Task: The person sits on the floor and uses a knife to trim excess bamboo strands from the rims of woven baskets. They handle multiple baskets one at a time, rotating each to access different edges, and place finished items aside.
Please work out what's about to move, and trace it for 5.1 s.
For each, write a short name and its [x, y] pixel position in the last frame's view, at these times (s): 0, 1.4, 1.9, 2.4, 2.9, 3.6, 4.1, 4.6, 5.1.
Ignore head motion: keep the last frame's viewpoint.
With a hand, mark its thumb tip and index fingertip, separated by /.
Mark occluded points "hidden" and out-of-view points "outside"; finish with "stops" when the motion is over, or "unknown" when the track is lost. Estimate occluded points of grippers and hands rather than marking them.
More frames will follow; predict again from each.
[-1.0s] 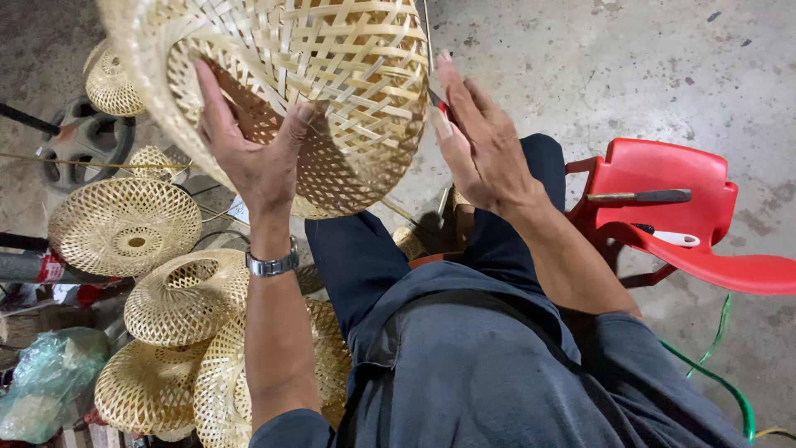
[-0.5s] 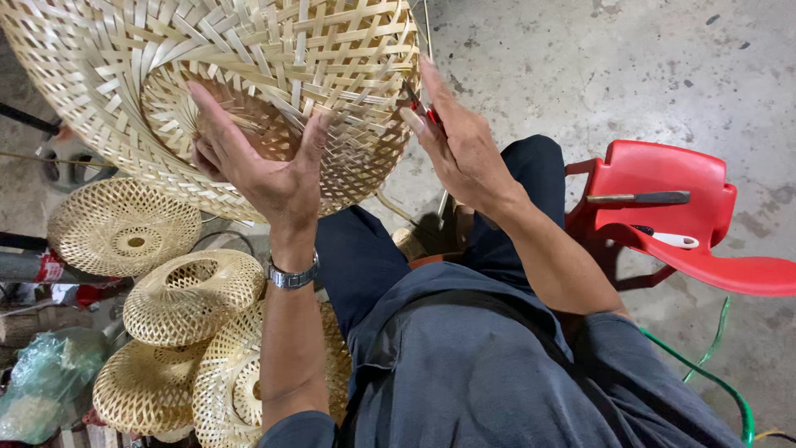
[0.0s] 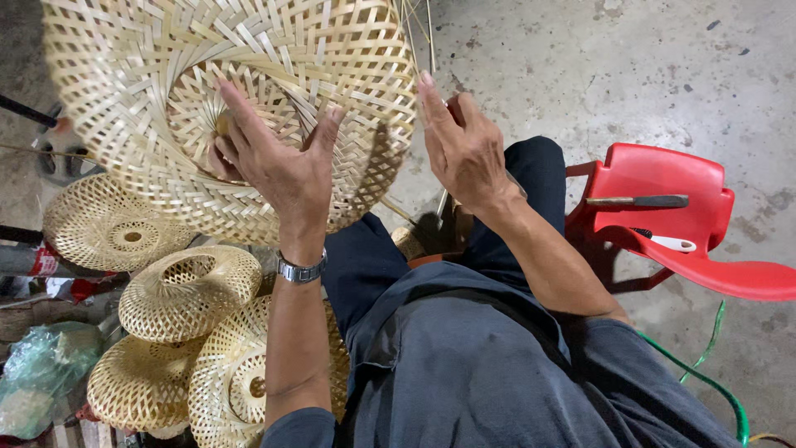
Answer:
large woven bamboo basket: [231, 109] [302, 85] [293, 90] [285, 82] [255, 84] [281, 97] [290, 102] [278, 96] [251, 92]
knife with red band: [456, 119] [460, 132] [446, 109] [436, 154] [459, 126] [485, 99] [497, 92] [482, 97] [459, 127]
left hand: [341, 115]/[225, 89] [300, 78]/[223, 61] [329, 97]/[226, 55] [339, 99]/[226, 72] [358, 119]/[240, 83] [348, 143]/[233, 72] [347, 149]/[237, 75] [338, 133]/[218, 79] [361, 139]/[235, 85]
right hand: [428, 123]/[427, 78] [423, 135]/[422, 125] [407, 107]/[415, 123] [403, 156]/[403, 143] [440, 108]/[440, 68] [418, 113]/[403, 45] [455, 65]/[442, 38] [459, 95]/[470, 55] [414, 124]/[424, 53]

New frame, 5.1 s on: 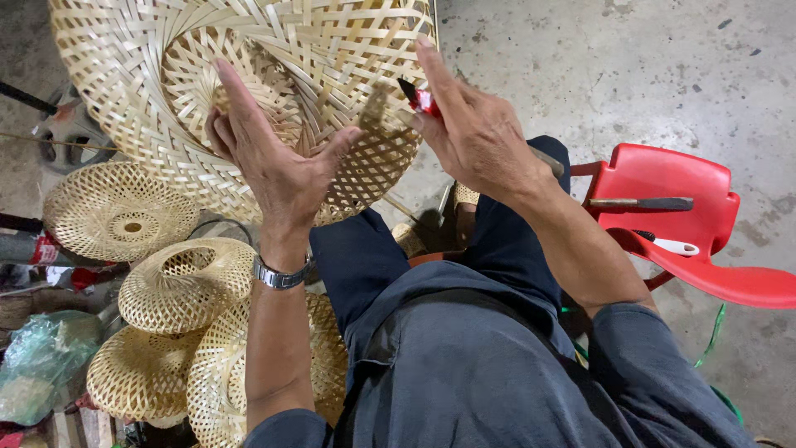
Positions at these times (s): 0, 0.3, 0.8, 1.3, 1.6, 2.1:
knife with red band: [466, 124] [466, 123] [475, 125] [468, 136] [438, 125] [432, 114]
left hand: [361, 136]/[225, 80] [362, 140]/[237, 81] [366, 141]/[243, 80] [374, 136]/[247, 85] [375, 133]/[245, 90] [380, 135]/[265, 88]
right hand: [417, 120]/[430, 45] [409, 121]/[413, 46] [414, 115]/[413, 47] [408, 127]/[391, 82] [408, 125]/[428, 48] [400, 106]/[413, 43]

